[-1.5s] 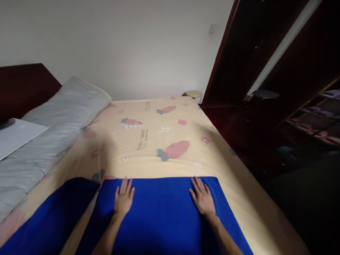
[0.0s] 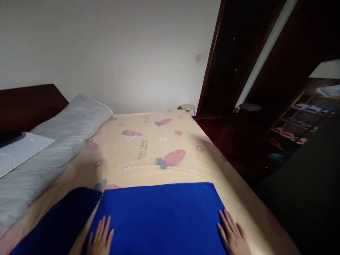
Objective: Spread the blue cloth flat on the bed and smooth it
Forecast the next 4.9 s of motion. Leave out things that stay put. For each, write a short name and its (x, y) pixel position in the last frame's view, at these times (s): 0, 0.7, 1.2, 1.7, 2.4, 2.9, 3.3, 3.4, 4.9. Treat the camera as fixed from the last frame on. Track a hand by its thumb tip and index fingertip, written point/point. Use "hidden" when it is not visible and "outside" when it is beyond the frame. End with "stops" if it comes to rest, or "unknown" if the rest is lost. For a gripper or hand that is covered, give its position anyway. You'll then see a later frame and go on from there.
left hand: (113, 231)/(112, 216) (152, 232)/(152, 216) (95, 244)/(81, 236) (122, 241)/(117, 222) (161, 241)/(163, 221) (148, 249)/(150, 221) unknown
right hand: (215, 226)/(216, 209) (181, 231)/(186, 215) (224, 240)/(224, 222) (215, 234)/(217, 219) (165, 243)/(159, 226) (183, 241)/(178, 220) unknown

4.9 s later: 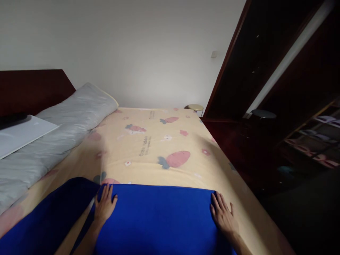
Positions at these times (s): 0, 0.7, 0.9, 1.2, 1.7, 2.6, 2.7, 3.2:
blue cloth: (158, 225) (155, 230) (155, 229) (156, 228) outside outside outside outside
left hand: (115, 195)/(115, 185) (159, 188)/(162, 186) (159, 187)/(161, 186) (158, 186)/(160, 186) (138, 172)/(134, 173) outside/(112, 248) outside/(115, 250) outside
right hand: (212, 206)/(211, 194) (146, 214)/(145, 206) (149, 195)/(149, 188) (148, 252)/(149, 232) outside outside outside outside

